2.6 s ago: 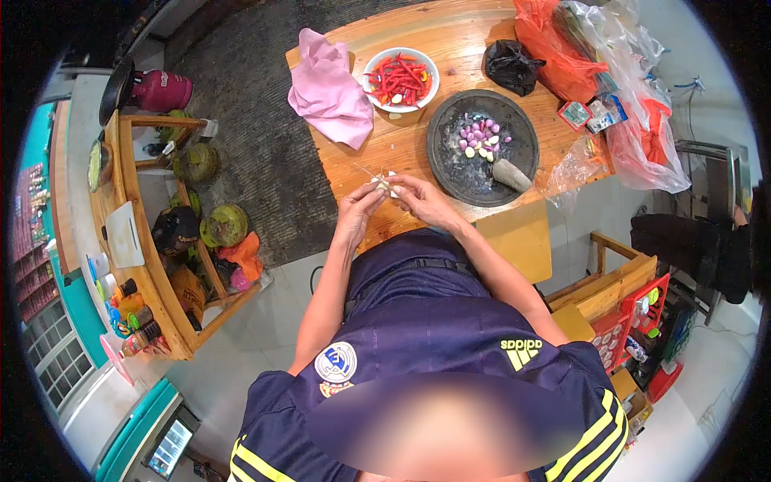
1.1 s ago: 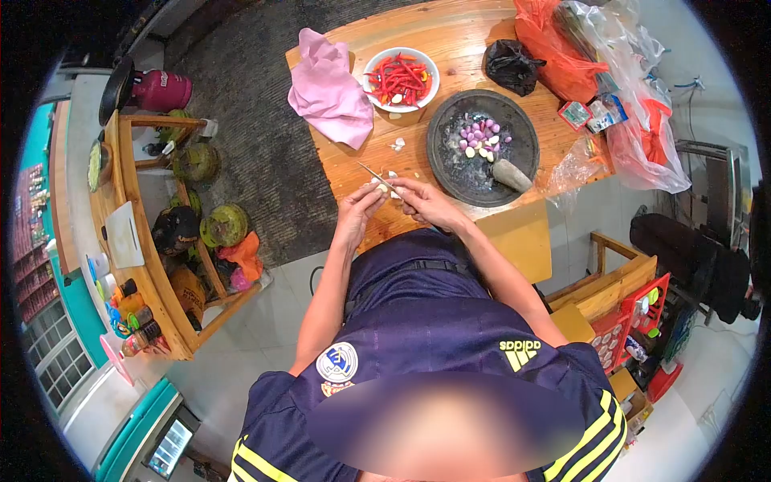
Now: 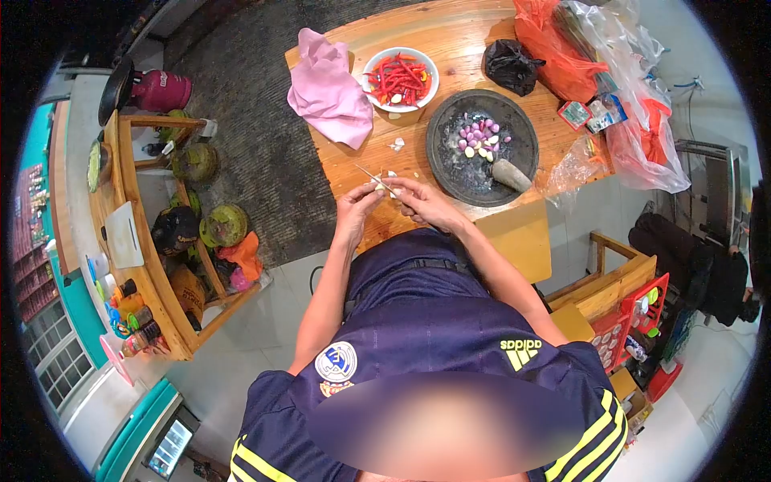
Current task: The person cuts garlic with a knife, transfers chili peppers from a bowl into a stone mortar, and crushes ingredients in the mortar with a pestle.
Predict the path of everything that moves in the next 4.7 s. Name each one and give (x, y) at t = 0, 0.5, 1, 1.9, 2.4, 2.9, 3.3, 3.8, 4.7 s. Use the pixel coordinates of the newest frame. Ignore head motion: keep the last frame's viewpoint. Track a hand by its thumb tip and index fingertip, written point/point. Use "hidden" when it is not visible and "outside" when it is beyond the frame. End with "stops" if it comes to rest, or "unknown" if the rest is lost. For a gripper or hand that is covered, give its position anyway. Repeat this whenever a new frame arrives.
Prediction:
kitchen knife with black handle: (393, 194) (398, 191) (392, 189) (395, 191) (405, 184) (404, 186) (409, 181) (396, 192) (413, 168)
garlic clove: (379, 188) (379, 187) (381, 188) (380, 187) (376, 192) (375, 194) (380, 198) (382, 189) (366, 115)
left hand: (378, 192)/(379, 184) (377, 193)/(377, 185) (378, 191)/(379, 185) (373, 190)/(377, 182) (374, 193)/(375, 185) (366, 185)/(376, 186) (374, 192)/(381, 192) (375, 193)/(379, 184) (366, 118)/(363, 112)
right hand: (397, 192)/(385, 185) (399, 190)/(385, 183) (396, 191)/(384, 182) (398, 191)/(385, 185) (402, 184)/(395, 184) (390, 196)/(397, 197) (396, 186)/(396, 186) (397, 196)/(384, 185) (414, 176)/(416, 162)

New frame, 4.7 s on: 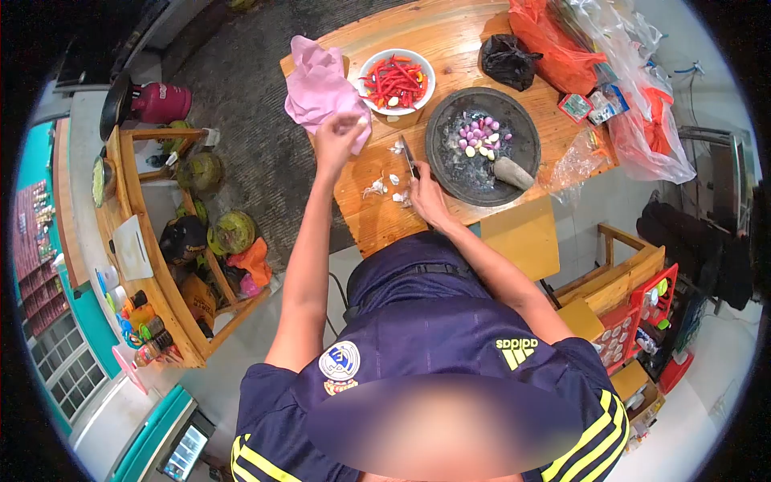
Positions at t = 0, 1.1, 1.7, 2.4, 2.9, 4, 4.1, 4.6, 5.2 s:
kitchen knife with black handle: (414, 170) (414, 186) stops
garlic clove: (363, 120) (394, 131) hidden hidden hidden hidden hidden hidden hidden
left hand: (362, 124)/(360, 118) (393, 136)/(389, 130) (349, 147)/(350, 136) (308, 181)/(297, 181) (325, 175)/(315, 174) (330, 176)/(321, 176) stops
right hand: (414, 179)/(416, 165) (419, 202)/(418, 190) (393, 101)/(387, 88) (395, 99)/(396, 100) (390, 99)/(394, 97) (396, 105)/(393, 99) (397, 108)/(394, 102) (397, 110)/(399, 104) (400, 97)/(406, 91)

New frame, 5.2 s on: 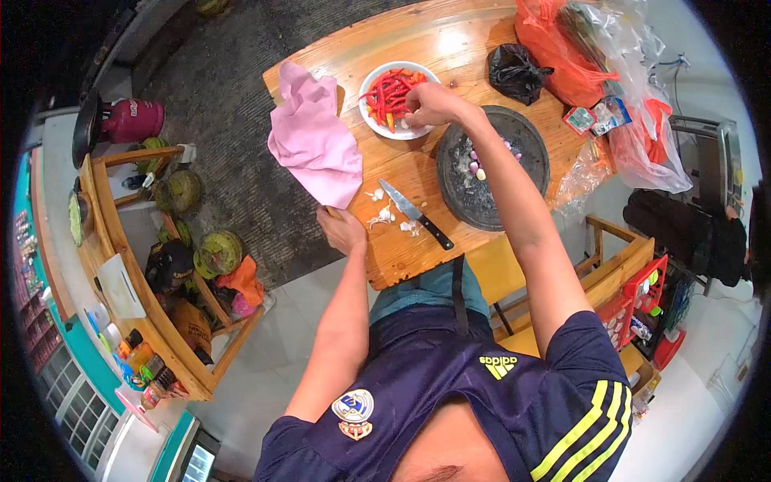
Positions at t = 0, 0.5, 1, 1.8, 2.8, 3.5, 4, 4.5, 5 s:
grey stone pestle: (532, 197) (532, 197) (532, 197) (532, 197) (532, 197) (523, 171) (497, 153) (496, 155) (486, 153)
right hand: (411, 120)/(414, 112) (397, 125)/(411, 113) (416, 121)/(416, 122) (425, 120)/(418, 111) (422, 116)/(425, 114) (515, 173)/(531, 161) (487, 156)/(507, 136) (485, 148)/(501, 141) (478, 154)/(488, 138)

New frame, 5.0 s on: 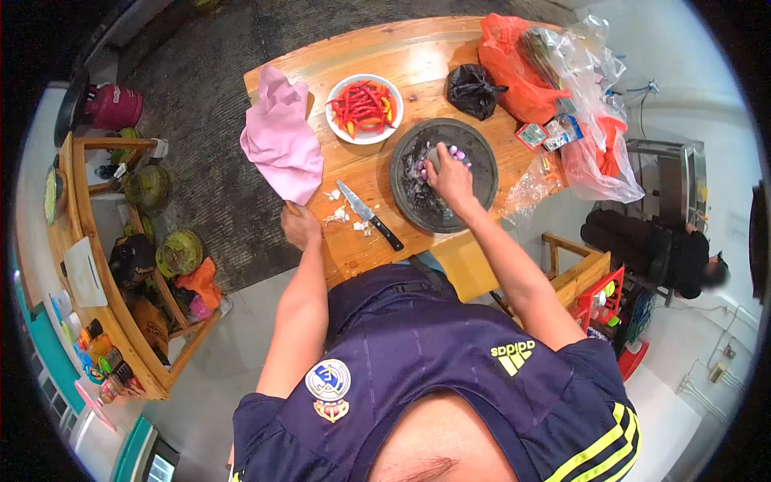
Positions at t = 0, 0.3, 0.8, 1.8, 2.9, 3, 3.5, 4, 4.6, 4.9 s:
grey stone pestle: (436, 159) (431, 162) (438, 164) (435, 183) (436, 178) (441, 173) (427, 167) (425, 176) (426, 179) (444, 159)
right hand: (428, 160)/(439, 146) (421, 164)/(433, 151) (430, 163)/(440, 148) (430, 190)/(437, 174) (431, 182)/(446, 168) (437, 163)/(443, 165) (421, 166)/(435, 160) (418, 176)/(435, 164) (418, 179)/(431, 163) (437, 149)/(452, 156)

